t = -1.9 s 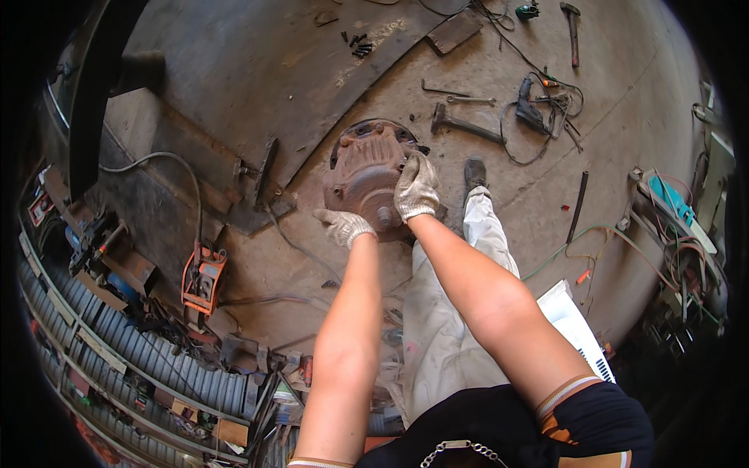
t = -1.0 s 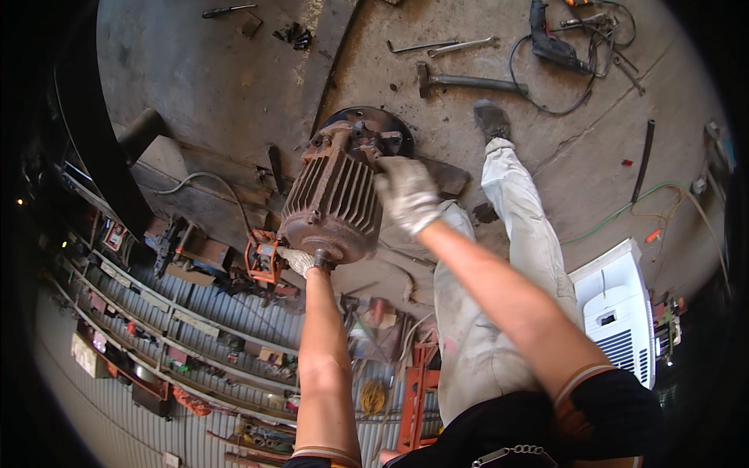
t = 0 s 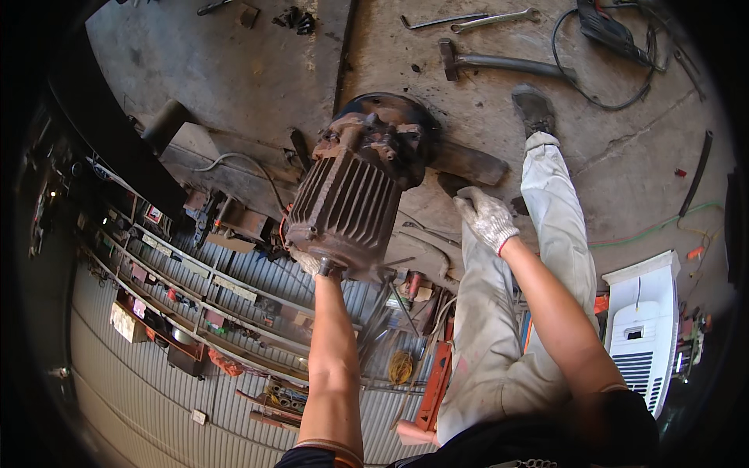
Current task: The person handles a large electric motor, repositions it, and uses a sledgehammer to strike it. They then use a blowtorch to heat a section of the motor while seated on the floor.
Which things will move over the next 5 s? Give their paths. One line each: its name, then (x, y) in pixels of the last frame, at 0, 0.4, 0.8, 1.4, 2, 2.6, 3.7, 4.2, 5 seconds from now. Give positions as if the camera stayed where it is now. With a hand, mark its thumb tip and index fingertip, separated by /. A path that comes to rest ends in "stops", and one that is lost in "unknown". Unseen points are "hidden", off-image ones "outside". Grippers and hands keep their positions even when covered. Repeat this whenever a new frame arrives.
left hand: (327, 240)/(310, 228) (320, 232)/(309, 221) (307, 230)/(303, 220) (333, 242)/(312, 229) (303, 241)/(301, 223) (303, 242)/(303, 223) (291, 241)/(304, 222) (290, 238)/(301, 220) (287, 225)/(301, 208)

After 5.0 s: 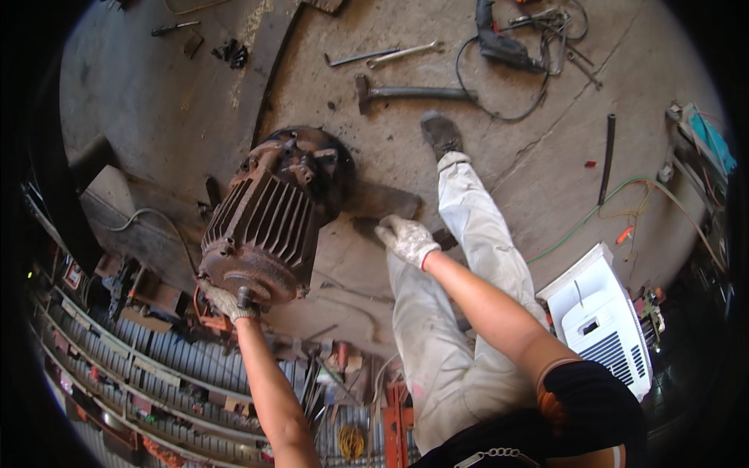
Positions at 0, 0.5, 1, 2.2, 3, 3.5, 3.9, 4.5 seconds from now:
small metal pin punch: hidden hidden hidden (538, 106) (532, 108) (488, 111) (468, 126) (397, 154)
left hand: (201, 276)/(216, 260) (194, 270)/(195, 264) (213, 248)/(200, 237) (229, 235)/(186, 215) (454, 159)/(437, 140) (454, 137)/(441, 132) (473, 128)/(460, 114) (397, 153)/(396, 148)
right hand: (378, 229)/(385, 224) (382, 231)/(391, 227) (374, 224)/(381, 223) (533, 107)/(540, 110) (528, 111)/(527, 118) (484, 112)/(495, 106) (473, 128)/(472, 120) (463, 107)/(462, 89)

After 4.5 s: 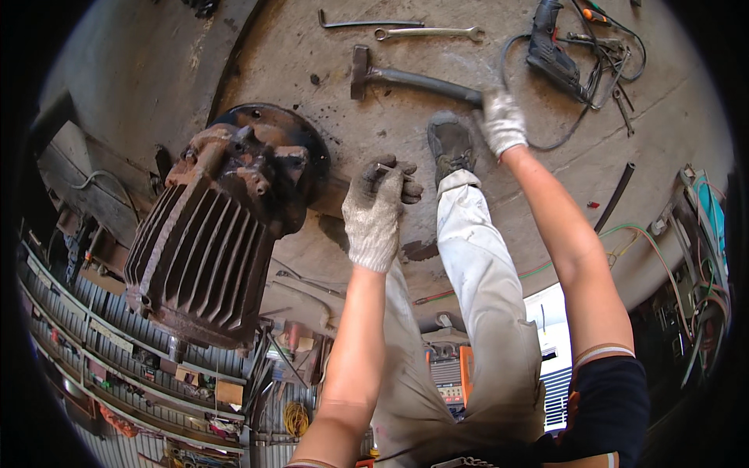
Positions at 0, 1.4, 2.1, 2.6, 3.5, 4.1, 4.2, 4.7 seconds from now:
sledgehammer with steel handle: (415, 81) (318, 348) (350, 376) (240, 433) (194, 379) (210, 410) (192, 381) (213, 433)
small metal pin punch: (392, 171) (147, 313) (149, 284) (155, 285) hidden hidden hidden hidden
left hand: (392, 171)/(391, 160) (153, 321)/(148, 300) (149, 290)/(151, 274) (155, 278)/(153, 262) (149, 296)/(148, 272) stops
right hand: (481, 114)/(486, 93) (319, 380)/(333, 325) (348, 391)/(356, 356) (284, 446)/(257, 418) (249, 412)/(217, 376) (244, 425)/(221, 388) (241, 420)/(223, 378) (243, 446)/(231, 411)

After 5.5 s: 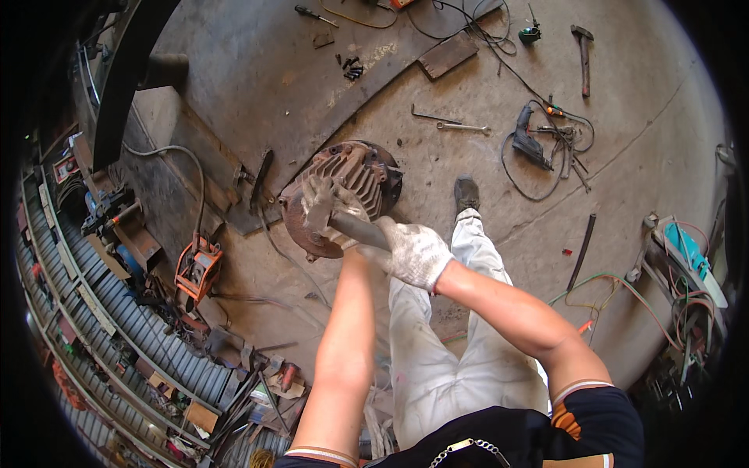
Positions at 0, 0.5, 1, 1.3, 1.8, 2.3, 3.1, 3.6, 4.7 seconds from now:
sledgehammer with steel handle: (353, 226) (337, 243) (402, 221) (412, 236) (403, 219) (392, 218) (383, 187) (370, 219) (404, 321)
left hand: (336, 184)/(318, 173) (337, 183)/(316, 171) (357, 181)/(323, 168) (342, 202)/(299, 196) (342, 195)/(305, 188) stops
right hand: (359, 265)/(375, 240) (354, 271)/(371, 243) (390, 248)/(409, 220) (399, 261)/(419, 246) (391, 264)/(401, 236) (380, 246)/(401, 221) (375, 239)/(394, 214) (372, 254)/(381, 227) (362, 320)/(361, 290)

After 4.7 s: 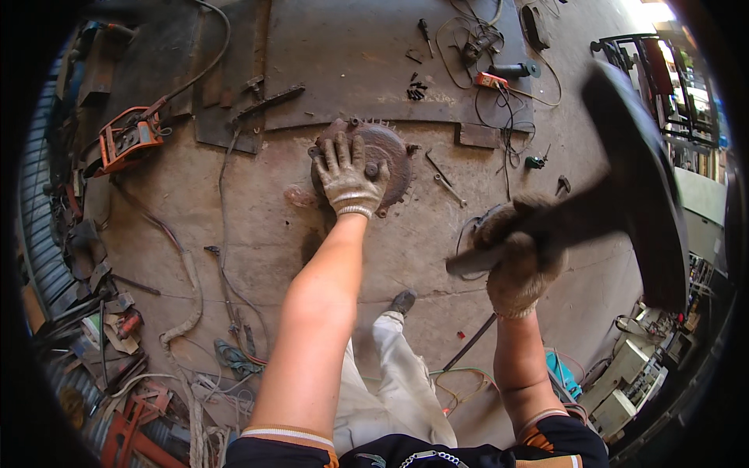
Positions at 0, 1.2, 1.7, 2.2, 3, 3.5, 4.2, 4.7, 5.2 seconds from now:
sledgehammer with steel handle: (579, 216) (449, 193) (443, 194) (448, 192) (567, 241) (461, 184) (478, 185) (491, 283) (511, 245)
left hand: (383, 164)/(355, 135) (384, 164)/(357, 134) (382, 164)/(356, 134) (382, 164)/(356, 135) (381, 164)/(356, 136) (381, 165)/(355, 135) (380, 168)/(355, 138) (371, 169)/(348, 138) (359, 164)/(323, 136)
right hand: (493, 234)/(494, 213) (445, 198)/(456, 188) (433, 201)/(446, 201) (449, 201)/(459, 189) (477, 223)/(485, 205) (440, 201)/(455, 197) (452, 201)/(463, 200) (461, 307)/(473, 306) (448, 282)/(451, 278)

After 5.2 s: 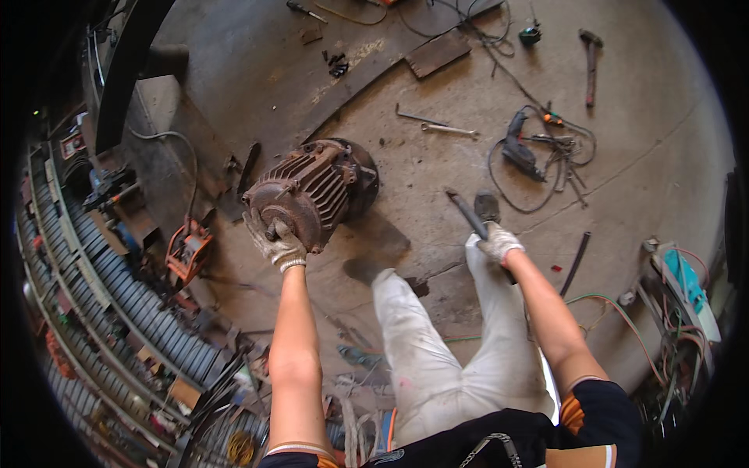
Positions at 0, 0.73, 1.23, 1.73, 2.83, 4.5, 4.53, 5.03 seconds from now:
sledgehammer with steel handle: (472, 219) (555, 232) (552, 238) (535, 237) stops
left hand: (280, 218)/(251, 210) (253, 232)/(231, 224) (253, 227)/(231, 219) (260, 235)/(238, 224) (253, 234)/(238, 227) (271, 223)/(245, 216) (271, 222)/(245, 215) (406, 313)/(402, 298)
right hand: (480, 243)/(487, 233) (556, 247)/(558, 245) (554, 271)/(557, 270) (517, 179)/(527, 149) (485, 157)/(482, 145) (475, 346)/(475, 344) (477, 340)/(477, 338) (486, 332)/(485, 329)

